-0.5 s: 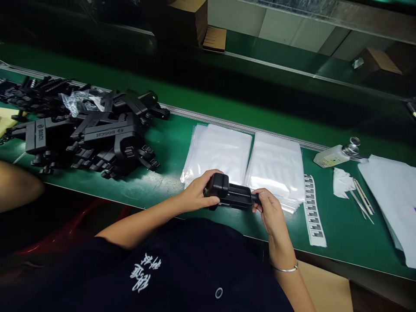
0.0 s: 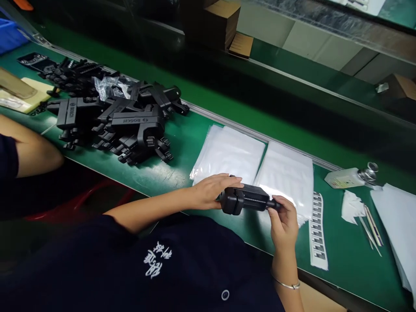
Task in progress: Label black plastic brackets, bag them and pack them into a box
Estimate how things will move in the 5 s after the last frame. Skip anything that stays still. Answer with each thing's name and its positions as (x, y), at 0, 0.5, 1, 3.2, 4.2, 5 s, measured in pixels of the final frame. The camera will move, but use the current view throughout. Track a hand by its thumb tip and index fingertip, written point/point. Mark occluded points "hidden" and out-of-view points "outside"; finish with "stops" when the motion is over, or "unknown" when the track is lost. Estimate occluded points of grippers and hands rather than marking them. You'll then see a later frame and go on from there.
black plastic bracket: (246, 198) (236, 200) (234, 191) (246, 201) (231, 193) (238, 200)
left hand: (229, 207)/(243, 182) (223, 199)/(228, 176) (229, 178)/(227, 173) (246, 191)/(253, 174) (229, 171)/(237, 171) (243, 180)/(242, 171)
right hand: (270, 208)/(274, 199) (268, 217)/(263, 208) (269, 207)/(262, 196) unknown

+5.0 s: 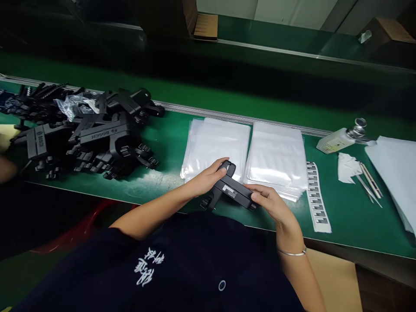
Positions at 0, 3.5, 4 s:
black plastic bracket: (229, 187) (244, 228) (239, 182)
left hand: (228, 166)/(229, 158) (221, 181)/(225, 180) (219, 187)/(228, 181)
right hand: (248, 193)/(241, 186) (259, 213)/(245, 217) (249, 191)/(244, 187)

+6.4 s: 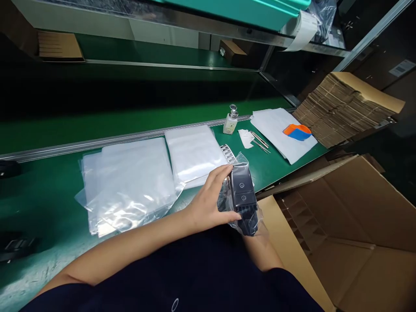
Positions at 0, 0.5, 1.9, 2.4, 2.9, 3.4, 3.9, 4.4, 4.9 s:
black plastic bracket: (242, 198) (325, 240) hidden hidden hidden hidden hidden hidden hidden
black plastic bracket: outside outside outside outside outside (163, 190) (164, 194) (159, 196) (155, 192)
clear plastic bag: (242, 196) (327, 244) hidden hidden hidden hidden hidden hidden hidden
left hand: (240, 218)/(232, 166) (223, 217)/(233, 198) (177, 202)/(169, 183) outside outside (142, 190)/(154, 177) (142, 205)/(141, 188) (131, 201)/(136, 185) (118, 217)/(116, 196)

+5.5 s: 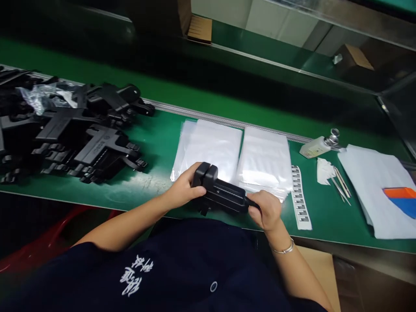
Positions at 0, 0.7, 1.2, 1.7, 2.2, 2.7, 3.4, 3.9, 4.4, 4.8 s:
black plastic bracket: (219, 191) (224, 178) (229, 178) (223, 176) (217, 170) (228, 165) (241, 190) (239, 184) (228, 183) (218, 186)
left hand: (207, 191)/(210, 168) (215, 166)/(215, 161) (214, 166)/(218, 161) (208, 165)/(213, 158) (200, 150)/(208, 156) (211, 144)/(223, 152) (239, 167)/(243, 162) (222, 199)/(228, 160) (211, 163)/(223, 171) (220, 162)/(230, 166)
right hand: (250, 206)/(244, 194) (253, 190)/(250, 180) (256, 180)/(250, 180) (251, 179)/(247, 176) (249, 185)/(243, 175) (248, 200)/(255, 177) (243, 211)/(247, 190) (262, 194)/(259, 177) (249, 189)/(250, 183) (257, 200)/(263, 180)

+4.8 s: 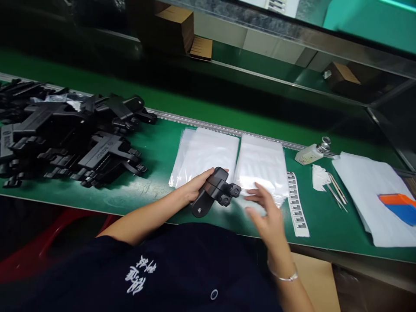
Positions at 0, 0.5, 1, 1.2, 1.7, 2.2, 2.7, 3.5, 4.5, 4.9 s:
black plastic bracket: (214, 191) (209, 179) (212, 182) (212, 182) (212, 182) (212, 182) (205, 183) (212, 188) (212, 190) (218, 192)
small black and white label: hidden hidden (307, 240) (307, 240) (303, 238) (307, 242) (273, 208) (219, 187) (221, 189) (225, 190)
left hand: (217, 167)/(227, 171) (213, 161)/(210, 158) (271, 212)/(269, 211) (287, 233)/(288, 234) (296, 232)/(296, 228) (291, 232)/(296, 218) (203, 172)/(210, 166) (208, 183)/(215, 174) (205, 201)/(214, 198) (216, 202)/(222, 202)
right hand: (252, 203)/(258, 184) (304, 236)/(307, 238) (306, 243)/(309, 246) (313, 244)/(316, 247) (306, 242)/(304, 236) (304, 245)/(303, 239) (279, 209)/(276, 212) (222, 188)/(223, 194) (228, 192)/(228, 183) (227, 197)/(228, 183)

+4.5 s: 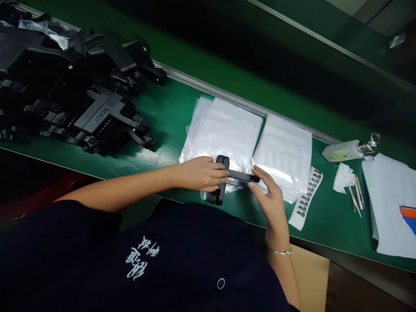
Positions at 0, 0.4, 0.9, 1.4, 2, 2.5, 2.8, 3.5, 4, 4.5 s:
black plastic bracket: (229, 178) (235, 181) (256, 179) (273, 191) (263, 184) (277, 196) (285, 204) (253, 172) (247, 191) (242, 187)
clear plastic bag: hidden hidden (227, 144) (227, 144) (224, 151) (224, 149) (223, 147) (225, 154) (252, 208) (235, 184)
small black and white label: (237, 177) (243, 180) (253, 184) hidden hidden hidden hidden hidden hidden hidden
left hand: (219, 187)/(228, 185) (232, 192)/(237, 192) (221, 181)/(222, 176) (214, 199)/(220, 189) (210, 183)/(208, 180) (213, 175)/(208, 177) (214, 169)/(210, 177) (239, 187)/(249, 178) (253, 194)/(269, 184) (233, 194)/(236, 150)
right hand: (246, 182)/(246, 171) (242, 187)/(245, 171) (261, 195)/(279, 187) (285, 195)/(300, 185) (277, 190)/(296, 180) (294, 208)/(310, 190) (296, 209)/(314, 191) (255, 189)/(261, 181) (245, 203)/(236, 199) (239, 205)/(245, 181)

